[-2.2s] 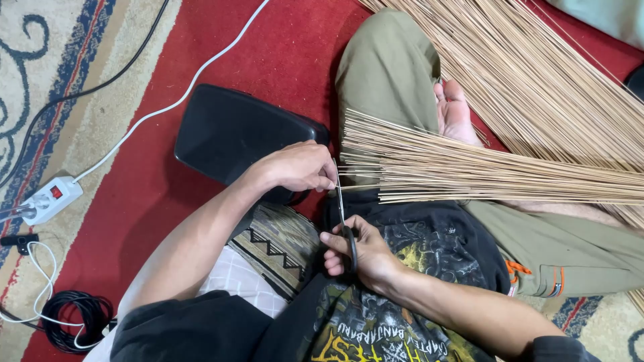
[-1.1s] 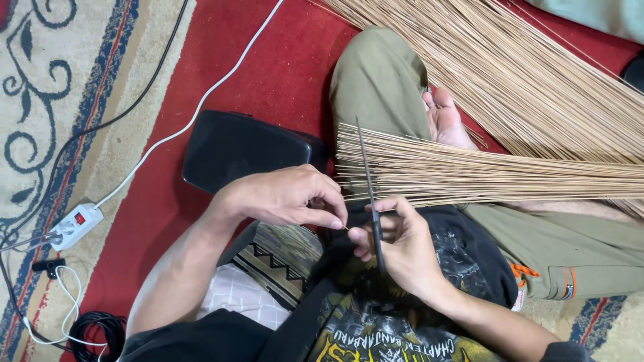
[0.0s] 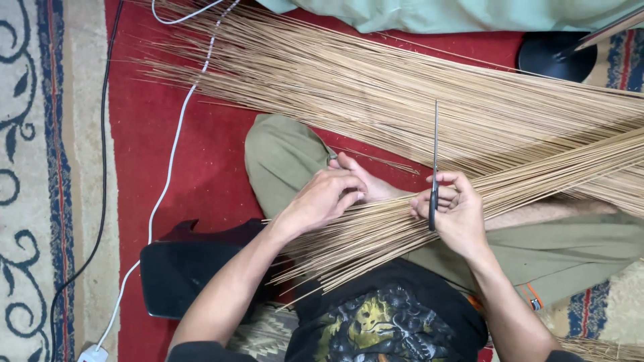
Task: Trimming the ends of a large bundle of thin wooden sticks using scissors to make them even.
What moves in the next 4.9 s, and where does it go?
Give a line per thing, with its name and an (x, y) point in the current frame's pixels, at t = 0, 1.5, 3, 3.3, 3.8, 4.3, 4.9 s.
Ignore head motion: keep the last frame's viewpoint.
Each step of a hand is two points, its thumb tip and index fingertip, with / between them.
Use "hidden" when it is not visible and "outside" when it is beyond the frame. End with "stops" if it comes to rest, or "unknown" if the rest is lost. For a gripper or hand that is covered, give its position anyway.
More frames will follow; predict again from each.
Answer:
black-handled scissors: (435, 176) (403, 152) (569, 196) (574, 211) (574, 219) (590, 299) (565, 334)
narrow bundle of thin wooden sticks: (483, 196) (483, 196) (537, 189) (538, 197) (537, 207) (526, 269) (482, 285)
left hand: (359, 197)/(361, 197) (379, 171)/(383, 160) (454, 251)/(451, 183) (438, 234)/(440, 205) (431, 240)/(435, 219) (420, 253)/(433, 239) (449, 264)/(451, 266)
right hand: (415, 204)/(432, 179) (414, 180)/(412, 156) (524, 195)/(567, 202) (540, 203)/(566, 216) (558, 203)/(560, 216) (561, 262)/(585, 295) (550, 309)/(564, 334)

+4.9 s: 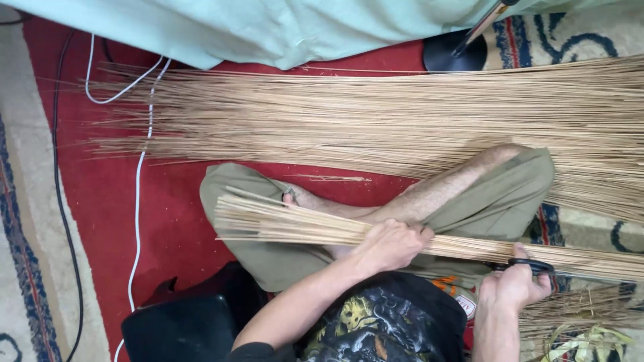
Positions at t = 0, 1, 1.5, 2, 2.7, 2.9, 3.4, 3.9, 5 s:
black-handled scissors: (543, 268) (515, 183) (489, 179) (334, 232) (284, 267) (284, 273) (277, 292) (279, 296) (282, 331)
narrow bundle of thin wooden sticks: (453, 246) (427, 203) (405, 187) (345, 213) (324, 209) stops
left hand: (412, 235)/(413, 236) (375, 230)/(378, 211) (369, 203)/(369, 195) (271, 248)/(243, 218) (224, 251)/(215, 238) (212, 248)/(208, 241) (214, 249)/(214, 244) (206, 245)/(190, 232) (203, 257)/(214, 260)
right hand: (523, 250)/(544, 268) (472, 185)/(509, 186) (466, 175)/(482, 180) (323, 255)/(326, 233) (283, 286)/(282, 269) (283, 291)/(282, 274) (276, 311)/(274, 296) (279, 314)/(276, 300) (281, 354)/(283, 332)

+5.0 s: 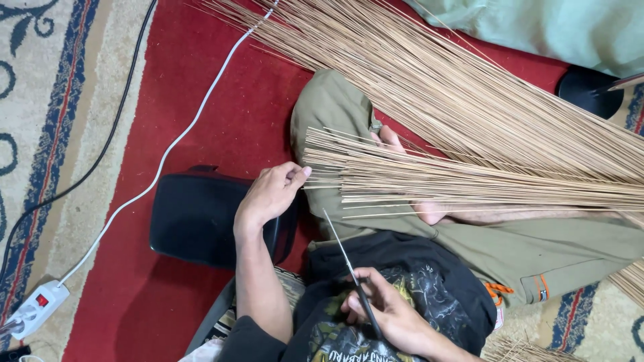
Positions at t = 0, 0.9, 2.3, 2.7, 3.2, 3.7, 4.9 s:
black-handled scissors: (354, 279) (351, 254) stops
left hand: (307, 170)/(300, 179) (308, 191)/(290, 183) (331, 201)/(340, 185) (335, 193)/(339, 182) (336, 192)/(340, 186) (338, 192)/(342, 186) (355, 190)/(351, 195)
right hand: (353, 299)/(348, 280) (352, 263)/(341, 259) (351, 263)/(344, 258) (351, 263)/(345, 257) (350, 264)/(344, 257) (348, 268)/(344, 259) (350, 272)/(346, 262)

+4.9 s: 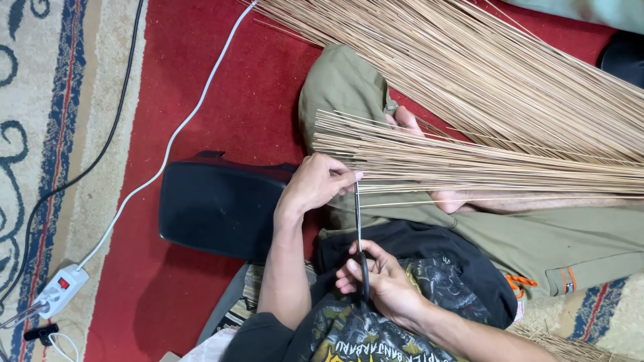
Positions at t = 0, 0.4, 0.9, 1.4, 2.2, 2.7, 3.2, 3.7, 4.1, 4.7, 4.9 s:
black-handled scissors: (359, 243) (360, 243) (361, 242) (362, 241) (361, 241) (360, 241) (362, 239) (340, 242) (336, 184) (361, 94) (361, 95)
short stick offcut: hidden hidden hidden hidden hidden hidden hidden (284, 130) (295, 133) (308, 124) (313, 120)
left hand: (359, 179)/(355, 184) (359, 178)/(354, 185) (359, 177)/(356, 184) (361, 178)/(361, 183) (364, 183)/(355, 197) (361, 185)/(353, 199) (329, 188)/(327, 188) (273, 147)/(270, 133) (271, 131)/(279, 128) (287, 134)/(293, 134) (279, 137)/(284, 137)
right hand: (352, 264)/(349, 252) (352, 263)/(348, 252) (353, 263)/(349, 253) (352, 261)/(350, 251) (352, 261)/(348, 253) (352, 261)/(344, 253) (354, 258)/(346, 250) (338, 271)/(334, 259) (329, 218)/(324, 191) (346, 126)/(355, 104) (347, 127)/(356, 105)

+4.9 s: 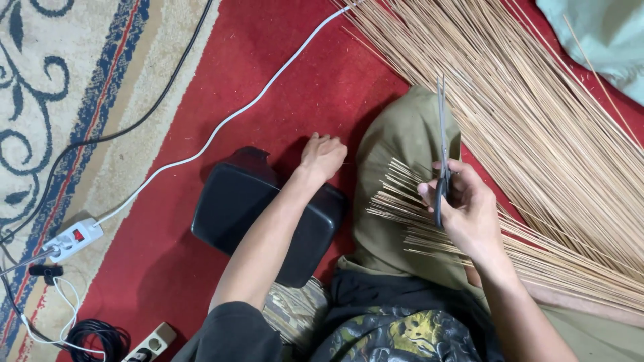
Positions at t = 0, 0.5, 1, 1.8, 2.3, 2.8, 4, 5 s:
black-handled scissors: (444, 161) (468, 157) (527, 187) (503, 202) (504, 198) (500, 200) (534, 203) (382, 325)
short stick offcut: (380, 164) (411, 166) (477, 200) hidden hidden hidden hidden hidden
left hand: (330, 158)/(334, 158) (387, 170)/(384, 168) (464, 199)/(460, 196) (465, 209)/(468, 207) (457, 203)/(454, 197) (447, 198)/(448, 195) (400, 233)/(393, 230) (353, 207)/(353, 197)
right hand: (420, 190)/(434, 167) (435, 186)/(458, 160) (486, 206)/(514, 185) (497, 229)/(507, 207) (497, 228)/(508, 203) (493, 229)/(499, 208) (498, 225)/(530, 205) (380, 339)/(365, 331)

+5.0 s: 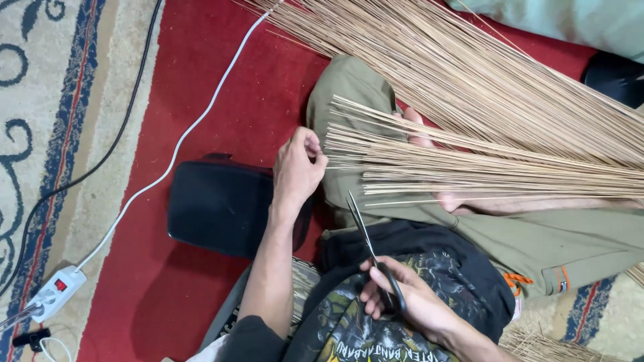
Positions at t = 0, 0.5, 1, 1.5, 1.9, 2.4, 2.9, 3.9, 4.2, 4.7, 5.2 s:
black-handled scissors: (373, 257) (370, 249) (372, 241) (374, 236) (374, 234) (372, 234) (372, 233) (371, 232) (373, 230) (374, 231) (374, 237)
left hand: (319, 156)/(315, 146) (339, 199)/(351, 191) (353, 180)/(361, 172) (362, 176)/(359, 176) (360, 177)/(361, 179) (359, 179)/(360, 180) (360, 178)/(359, 178) (359, 180)/(359, 180) (359, 179)/(362, 176) (360, 181)/(364, 163) (355, 193)/(338, 203)
right hand: (374, 268)/(360, 270) (370, 256)/(355, 261) (374, 253)/(359, 256) (374, 249)/(360, 248) (374, 246)/(360, 246) (368, 248)/(357, 247) (369, 246)/(358, 245) (369, 247)/(358, 245) (369, 247)/(359, 245) (370, 246)/(360, 246) (370, 254)/(359, 253)

